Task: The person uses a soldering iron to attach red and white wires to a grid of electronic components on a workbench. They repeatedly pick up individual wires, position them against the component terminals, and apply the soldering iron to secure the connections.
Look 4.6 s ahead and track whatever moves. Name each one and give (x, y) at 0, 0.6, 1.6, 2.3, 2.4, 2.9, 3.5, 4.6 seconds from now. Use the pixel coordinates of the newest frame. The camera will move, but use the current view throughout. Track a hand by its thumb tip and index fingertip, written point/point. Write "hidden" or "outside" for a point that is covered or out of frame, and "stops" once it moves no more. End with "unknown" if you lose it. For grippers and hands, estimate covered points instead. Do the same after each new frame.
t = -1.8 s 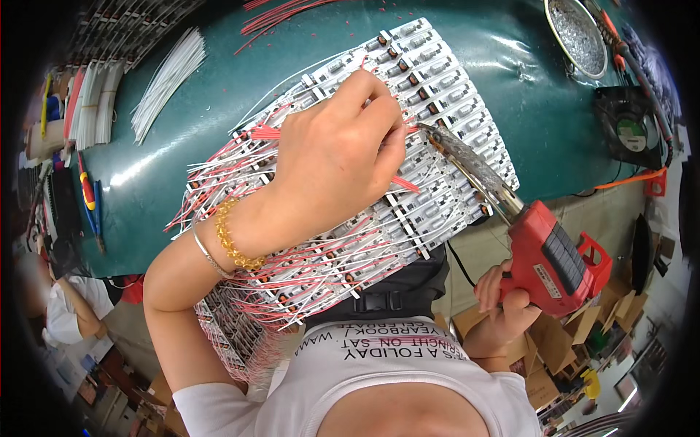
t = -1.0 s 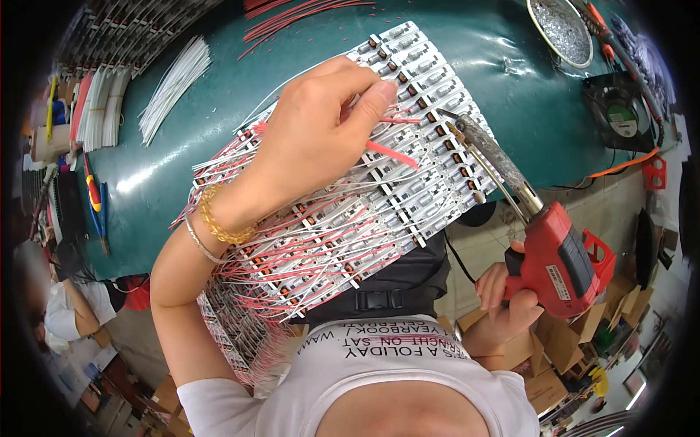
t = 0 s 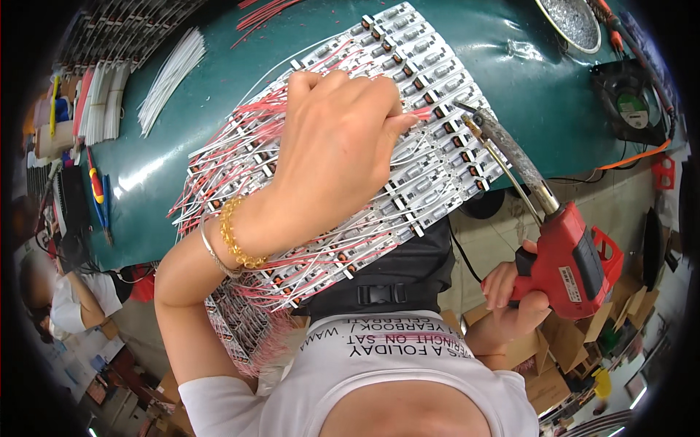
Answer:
red soldering gun: (563, 238) (543, 231) (563, 242) (544, 246) (541, 247) (555, 254) (544, 261) (560, 273)
small bunch of red wires: (366, 125) (362, 130) (379, 136) (375, 138) (376, 139) (382, 137) (388, 152) (400, 169)
left hand: (401, 118)/(385, 126) (401, 123)/(384, 131) (402, 138)/(398, 127) (413, 133)/(402, 141) (414, 133)/(402, 142) (412, 135)/(402, 141) (410, 145)/(403, 144) (422, 164)/(413, 168)
right hand: (544, 306)/(527, 232) (527, 299)/(512, 240) (542, 308)/(528, 237) (525, 313)/(514, 256) (522, 313)/(511, 259) (532, 321)/(522, 247) (528, 326)/(515, 263) (536, 333)/(527, 259)

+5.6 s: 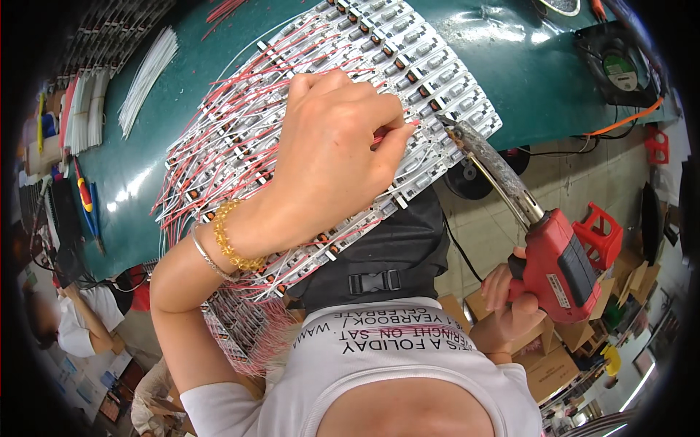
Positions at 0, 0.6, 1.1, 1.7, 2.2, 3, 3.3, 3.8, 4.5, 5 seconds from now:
red soldering gun: (551, 243) (562, 249) (545, 242) (555, 240) (563, 254) (551, 259) (543, 258) (544, 260) (548, 267) (547, 272)
small bunch of red wires: (375, 140) (378, 139) (378, 145) (380, 146) (398, 170) (398, 169) (399, 169) (400, 169) (397, 168) (409, 182)
left hand: (402, 129)/(385, 135) (406, 137)/(398, 133) (410, 139)/(403, 140) (410, 137)/(402, 142) (424, 162)/(414, 165) (425, 155)/(406, 168) (425, 155)/(406, 168) (426, 153)/(407, 166) (427, 153)/(406, 166) (425, 168)/(420, 167)
right hand: (532, 311)/(521, 238) (544, 313)/(527, 241) (532, 309)/(517, 251) (539, 307)/(526, 237) (546, 320)/(533, 249) (534, 325)/(523, 257) (530, 319)/(522, 254) (528, 323)/(522, 255) (527, 329)/(523, 259) (530, 330)/(518, 266)

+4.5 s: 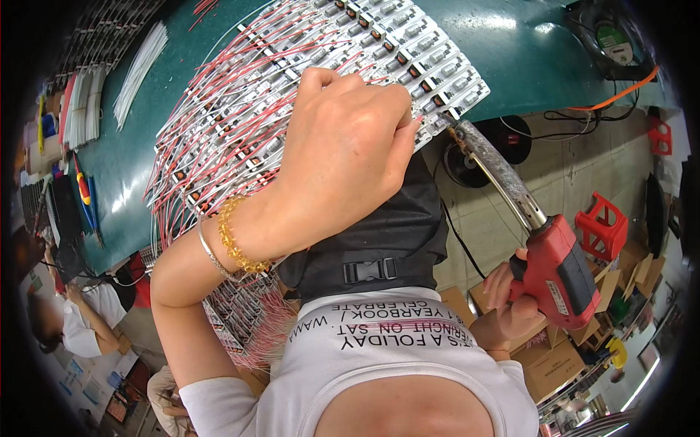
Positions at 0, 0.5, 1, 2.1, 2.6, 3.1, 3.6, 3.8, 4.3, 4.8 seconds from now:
red soldering gun: (550, 247) (550, 254) (541, 258) (576, 207) (596, 153) (582, 114) (568, 92) (566, 100) (564, 106) (558, 107)
circuit board panel with red and white wires: (326, 116) (326, 116) (326, 116) (311, 99) (226, 158) (163, 339) (195, 287) (196, 283) (203, 275) (207, 287)
small bunch of red wires: (381, 140) (394, 154) (381, 170) hidden hidden hidden hidden hidden hidden hidden
left hand: (412, 124)/(389, 137) (411, 140)/(405, 138) (406, 138)/(401, 138) (288, 12)/(255, 26) (90, 114)/(117, 105) (124, 355)/(121, 342) (149, 294)/(155, 285) (151, 280)/(157, 273) (161, 278)/(164, 280) (159, 281)/(160, 278)
right hand: (530, 315)/(524, 240) (533, 317)/(519, 249) (521, 319)/(511, 251) (565, 262)/(544, 199) (591, 202)/(557, 139) (581, 161)/(523, 160) (568, 151)/(514, 98) (567, 153)/(516, 106) (560, 160)/(509, 120) (557, 165)/(515, 109)

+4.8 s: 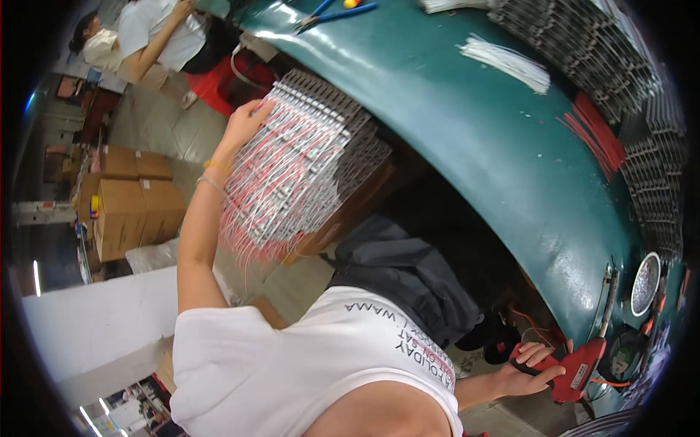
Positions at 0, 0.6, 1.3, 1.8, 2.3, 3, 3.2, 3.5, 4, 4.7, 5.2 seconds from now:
red soldering gun: (587, 354) (603, 340) (589, 385) (568, 405) (606, 340) (619, 356) hidden hidden (606, 324) (591, 293) (582, 300)
circuit board panel with red and white wires: (287, 164) (335, 165) stops
white circuit board panel: hidden (582, 1) (574, 79) (579, 255) stops
small bunch of white wires: hidden hidden hidden hidden (512, 60) (516, 43) (534, 41) (526, 81) (524, 153) stops
left hand: (272, 106)/(268, 105) outside outside (554, 270)/(547, 273) (512, 77)/(522, 71) (533, 54)/(533, 54) (553, 61)/(548, 58) (542, 107)/(536, 100) (548, 164)/(541, 158) stops
right hand: (565, 373)/(572, 338) (582, 366)/(587, 330) (567, 401)/(584, 367) (550, 409)/(566, 387) (584, 365)/(588, 331) (599, 373)/(604, 349) (617, 399)/(622, 388) (633, 373)/(622, 378) (584, 351)/(581, 326) (579, 312)/(562, 301) (562, 320)/(553, 311)

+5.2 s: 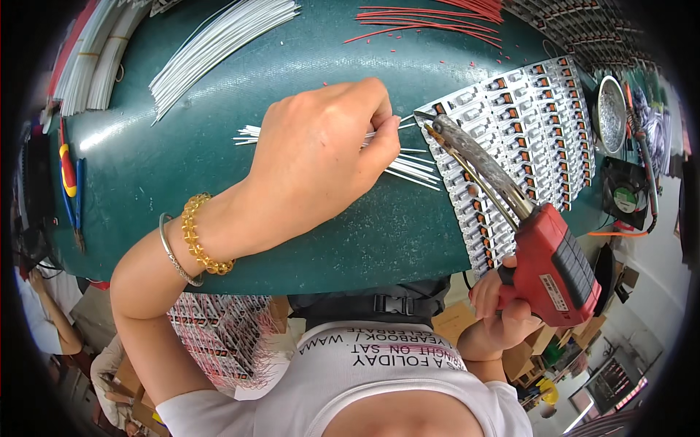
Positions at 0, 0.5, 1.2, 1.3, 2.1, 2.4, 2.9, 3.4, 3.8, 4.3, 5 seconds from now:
red soldering gun: (541, 238) (551, 250) (541, 255) (539, 254) (546, 274) (541, 276) (539, 272) (529, 261) (536, 269) (541, 280) (544, 280)
small bunch of white wires: (339, 149) (338, 148) (345, 161) (345, 161) (352, 166) (352, 169) (347, 167) (347, 165) (349, 165) (356, 181) (357, 182)
left hand: (385, 122)/(369, 121) (385, 122)/(368, 124) (392, 143)/(386, 138) (393, 142)/(387, 138) (394, 152)/(388, 146) (395, 157)/(388, 152) (395, 150)/(390, 147) (396, 147)/(390, 144) (397, 149)/(390, 143) (402, 168)/(395, 160) (401, 167)/(400, 158)
right hand: (521, 310)/(512, 253) (519, 321)/(519, 247) (525, 326)/(509, 256) (524, 323)/(507, 258) (519, 336)/(512, 261) (516, 340)/(502, 264) (511, 334)/(503, 268) (510, 323)/(500, 267) (514, 334)/(505, 262) (518, 340)/(507, 271) (518, 341)/(508, 270)

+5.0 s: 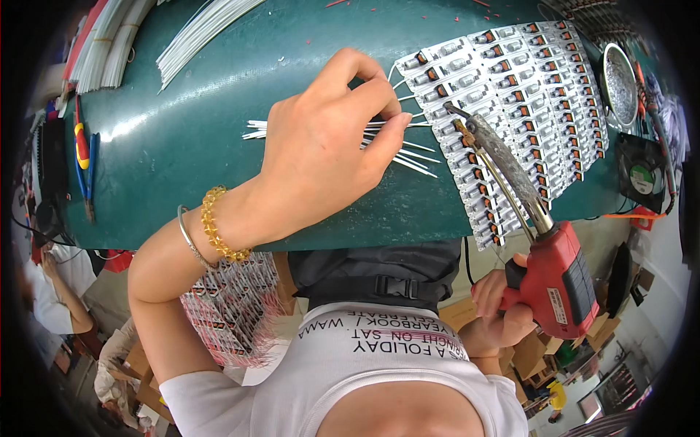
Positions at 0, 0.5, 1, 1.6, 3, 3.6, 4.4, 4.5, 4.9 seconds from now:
red soldering gun: (555, 251) (552, 260) (552, 268) (557, 273) (538, 284) (541, 286) (547, 295) (542, 295) (532, 299)
small bunch of white wires: (343, 137) (348, 146) (347, 148) (356, 162) (369, 176) (367, 177) (379, 198) stops
left hand: (388, 122)/(386, 112) (394, 134)/(389, 125) (395, 136)/(389, 128) (404, 155)/(402, 145) (412, 164)/(402, 162) (412, 164)/(403, 162) (418, 190)/(415, 194) stops
right hand: (525, 321)/(515, 242) (526, 323)/(518, 251) (519, 328)/(515, 264) (523, 335)/(517, 261) (509, 341)/(507, 280) (506, 342)/(511, 273) (521, 348)/(517, 280) (517, 350)/(514, 284) (497, 356)/(503, 301)

